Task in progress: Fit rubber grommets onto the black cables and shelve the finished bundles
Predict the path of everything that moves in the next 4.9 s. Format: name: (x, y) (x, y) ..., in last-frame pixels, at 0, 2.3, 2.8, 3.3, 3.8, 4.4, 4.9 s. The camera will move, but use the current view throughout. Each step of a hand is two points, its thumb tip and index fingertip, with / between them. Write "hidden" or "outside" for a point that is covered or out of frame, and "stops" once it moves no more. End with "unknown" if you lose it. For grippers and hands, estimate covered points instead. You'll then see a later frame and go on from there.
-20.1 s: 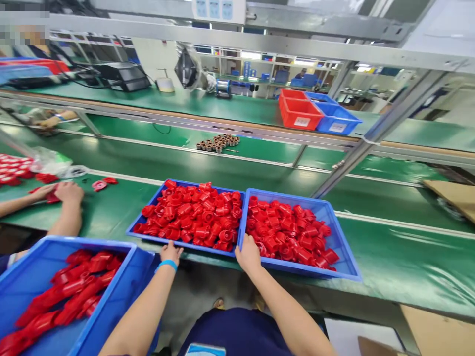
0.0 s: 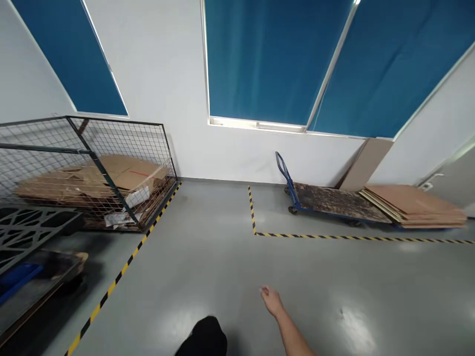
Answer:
red utility knife: hidden hidden hidden (168, 139) (147, 148) (152, 154) (147, 154)

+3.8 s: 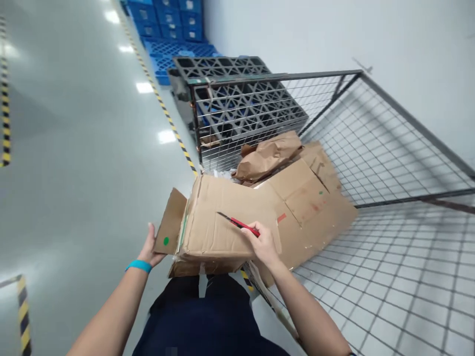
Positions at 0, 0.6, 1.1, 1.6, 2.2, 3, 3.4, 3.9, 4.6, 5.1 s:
cardboard box with green label: (221, 225) (219, 229) (220, 218) (220, 219) (221, 222) (236, 217) (234, 221) (240, 217) (241, 220) (230, 219)
red utility knife: (240, 224) (212, 221) (223, 211) (221, 212) (247, 220) (309, 242) (261, 210) (267, 203) (280, 249) (279, 247)
left hand: (154, 222)/(175, 227) (177, 233)/(182, 232) (202, 229)/(196, 217) (203, 224)/(194, 216) (198, 223)/(192, 217) (206, 208)/(203, 196) (249, 232)/(249, 223) (259, 260)/(255, 256) (249, 216)/(243, 217) (225, 204)/(225, 210)
right hand: (243, 229)/(245, 234) (217, 224)/(218, 221) (227, 215)/(229, 214) (225, 214)/(234, 215) (252, 221)/(260, 222) (312, 241)/(318, 248) (259, 221)/(266, 211) (258, 215)/(269, 205) (286, 251)/(290, 252) (285, 249)/(288, 250)

